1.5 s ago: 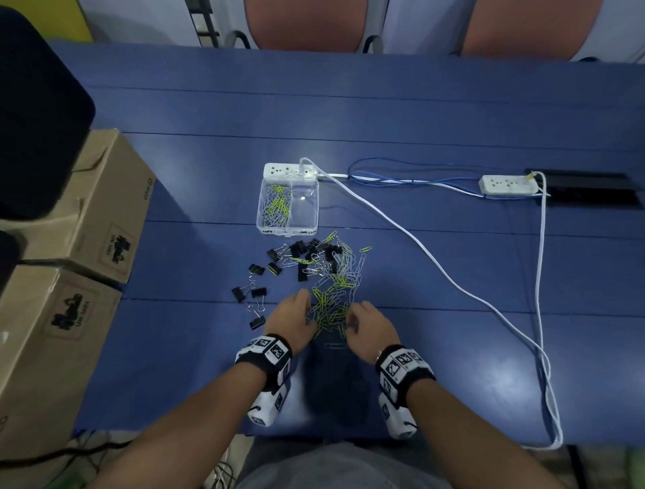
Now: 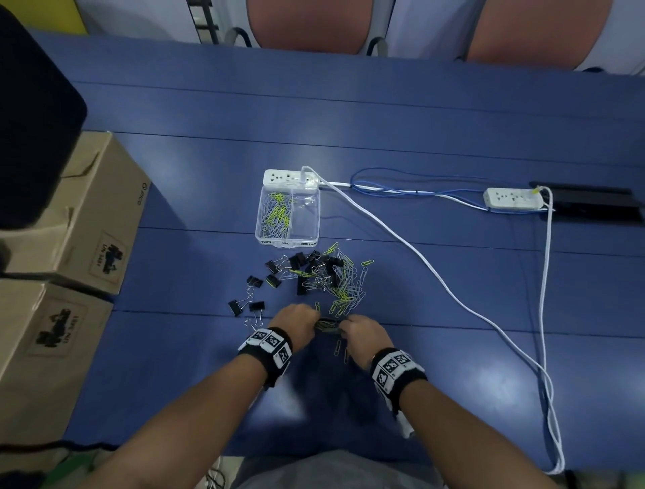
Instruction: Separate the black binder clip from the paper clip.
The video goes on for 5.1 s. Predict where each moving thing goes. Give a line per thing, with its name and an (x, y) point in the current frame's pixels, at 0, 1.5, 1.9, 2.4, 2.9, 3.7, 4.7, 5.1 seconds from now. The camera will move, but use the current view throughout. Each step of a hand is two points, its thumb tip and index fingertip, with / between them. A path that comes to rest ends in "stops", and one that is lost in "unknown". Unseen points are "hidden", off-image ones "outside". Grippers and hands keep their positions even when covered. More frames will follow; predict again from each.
yellow and silver paper clips: (341, 297) (336, 304) (336, 304) (336, 304) (334, 300) (343, 316) (344, 316) (340, 313)
bunch of black binder clips: (305, 263) (305, 263) (305, 263) (325, 266) (301, 258) (301, 264) stops
left hand: (307, 325)/(308, 325) (249, 220)/(247, 207) (243, 225)/(241, 209) (304, 277)/(313, 269) (316, 305)/(317, 271) (334, 333)/(333, 295) (324, 313)/(326, 314) (323, 310)/(324, 309)
right hand: (349, 335)/(345, 335) (289, 204)/(295, 210) (265, 203)/(277, 203) (354, 259)/(344, 259) (359, 322)/(348, 285) (361, 325)/(345, 282) (370, 310)/(365, 312) (367, 307)/(366, 304)

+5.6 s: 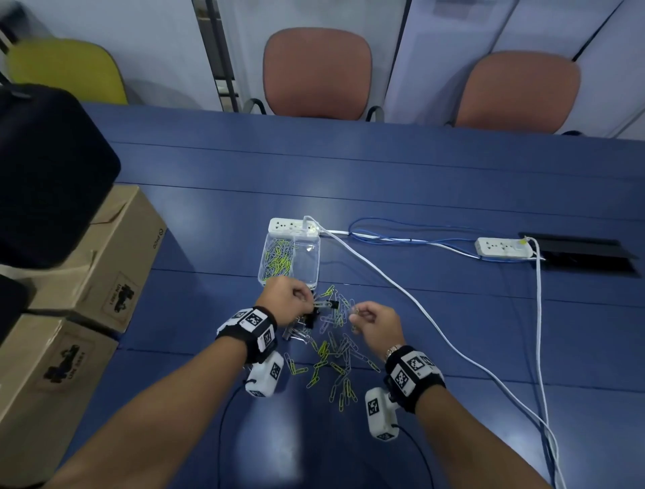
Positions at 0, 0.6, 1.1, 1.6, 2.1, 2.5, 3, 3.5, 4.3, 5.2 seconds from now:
left hand: (309, 308)/(311, 306) (272, 242)/(273, 246) (255, 256)/(262, 254) (288, 256)/(293, 255) (305, 266)/(302, 264) (284, 247)/(286, 249) (292, 279)/(297, 280) (341, 404)/(328, 367) (348, 415)/(335, 363) (335, 377)/(332, 376)
right hand: (353, 319)/(352, 316) (339, 272)/(337, 269) (279, 247)/(281, 247) (309, 256)/(309, 253) (352, 332)/(353, 323) (348, 357)/(354, 340) (354, 364)/(355, 348) (357, 395)/(355, 373) (362, 388)/(365, 385) (364, 386)/(361, 381)

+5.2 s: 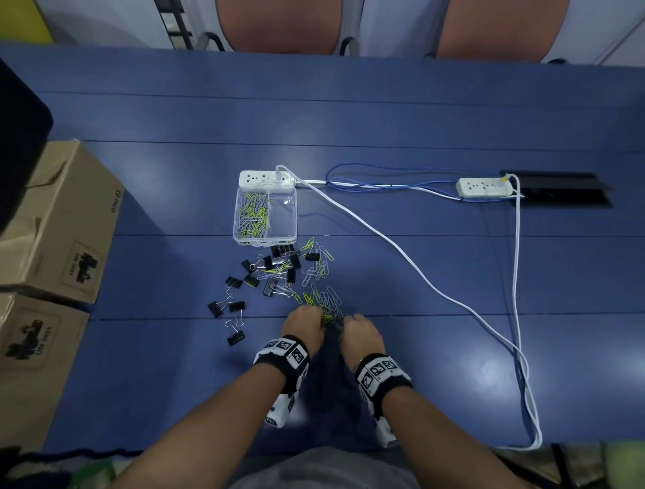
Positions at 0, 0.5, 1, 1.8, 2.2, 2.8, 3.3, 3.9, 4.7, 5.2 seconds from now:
yellow and silver paper clips: (324, 305) (325, 305) (317, 305) (317, 305) (317, 305) (317, 305) (303, 288) (292, 281) (297, 283) (296, 275)
black binder clip: (291, 275) (291, 275) (291, 275) (291, 275) (291, 275) (291, 275) (291, 275) (293, 279) (279, 299) (270, 312)
left hand: (320, 326)/(317, 326) (312, 326)/(315, 327) (294, 310)/(297, 308) (245, 217)/(244, 217) (231, 215)/(236, 213) (256, 258)/(267, 257) (271, 303)/(271, 295) (275, 303)/(276, 277) (263, 294)/(270, 289) (230, 272)/(233, 267)
right hand: (349, 332)/(346, 328) (344, 333)/(344, 332) (348, 324)/(348, 327) (302, 245)/(302, 247) (255, 209)/(260, 213) (295, 221)/(291, 220) (318, 303)/(309, 276) (302, 291)/(300, 253) (316, 300)/(304, 269) (287, 319)/(270, 302)

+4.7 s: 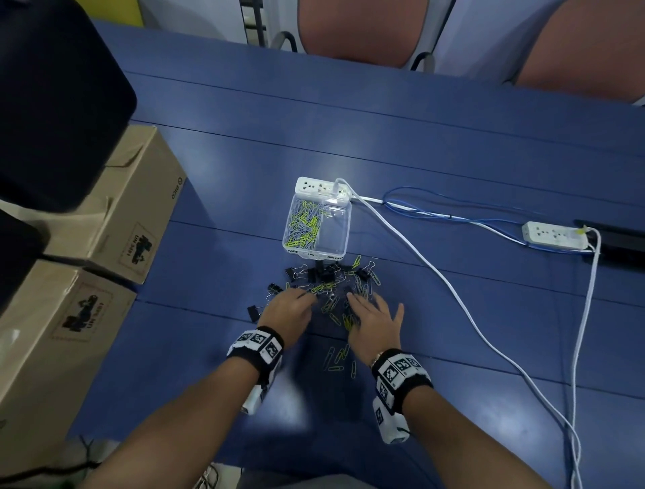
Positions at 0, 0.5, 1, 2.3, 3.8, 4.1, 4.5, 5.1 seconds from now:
black binder clip: (319, 318) (308, 329) stops
bunch of black binder clips: (319, 273) (319, 273) (319, 273) (323, 272) (333, 269) stops
left hand: (305, 309)/(312, 305) (275, 280)/(278, 275) (289, 287)/(288, 280) (301, 279)/(307, 279) (300, 274)/(297, 277) (299, 279)/(295, 277) (312, 292)/(314, 287) (313, 298)/(312, 294)
right hand: (357, 326)/(350, 291) (325, 341)/(310, 319) (343, 310)/(336, 290) (360, 313)/(352, 299) (362, 326)/(349, 314) (363, 329)/(352, 316) stops

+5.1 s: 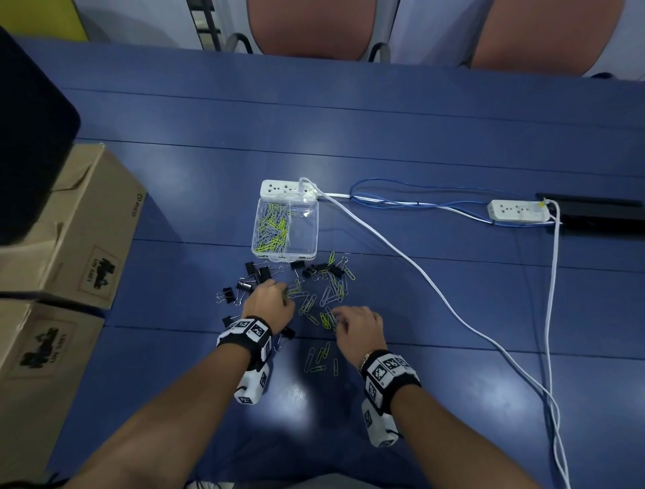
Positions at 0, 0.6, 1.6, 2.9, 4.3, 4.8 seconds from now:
yellow and silver paper clips: (319, 302) (334, 311) (328, 309) (332, 311) (314, 326) (314, 326)
left hand: (288, 301)/(287, 297) (329, 308)/(308, 286) (308, 310)/(304, 284) (297, 286)/(289, 288) (262, 248)/(272, 248) (290, 310)/(296, 309)
right hand: (343, 322)/(331, 313) (326, 342)/(347, 314) (338, 339)/(347, 322) (340, 318)/(342, 322) (285, 217)/(289, 221) (351, 300)/(342, 296)

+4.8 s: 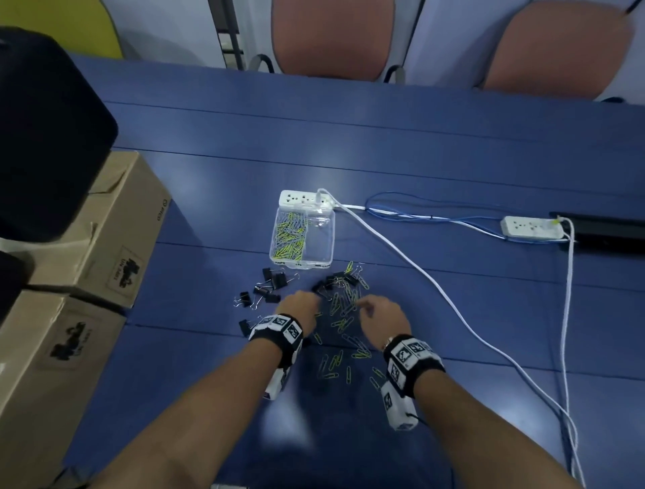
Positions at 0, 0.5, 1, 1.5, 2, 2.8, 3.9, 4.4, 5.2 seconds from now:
yellow and silver paper clips: (341, 323) (347, 309) (348, 316) (342, 322) (336, 327) (342, 322) (352, 323) (357, 323) (343, 337)
small bunch of paper clips: hidden hidden hidden hidden hidden hidden hidden (340, 315) (291, 232)
small bunch of paper clips: hidden hidden hidden hidden hidden hidden hidden (370, 320) (356, 290)
black binder clip: (351, 279) (351, 280) (351, 282) (338, 285) hidden hidden hidden hidden hidden
bunch of black binder clips: (324, 284) (339, 276) (344, 280) hidden hidden (288, 293) stops
left hand: (305, 315)/(311, 315) (331, 303)/(328, 271) (332, 286)/(338, 264) (307, 289)/(312, 286) (305, 292)/(309, 281) (296, 331)/(303, 332) (344, 343)/(341, 319) (336, 324)/(341, 322) (285, 240)/(292, 236)
right hand: (366, 308)/(357, 304) (361, 305)/(355, 272) (358, 289)/(353, 279) (335, 292)/(345, 284) (344, 290)/(337, 263) (371, 320)/(369, 290) (370, 328)/(362, 323) (379, 331)/(374, 323) (358, 297)/(358, 297)

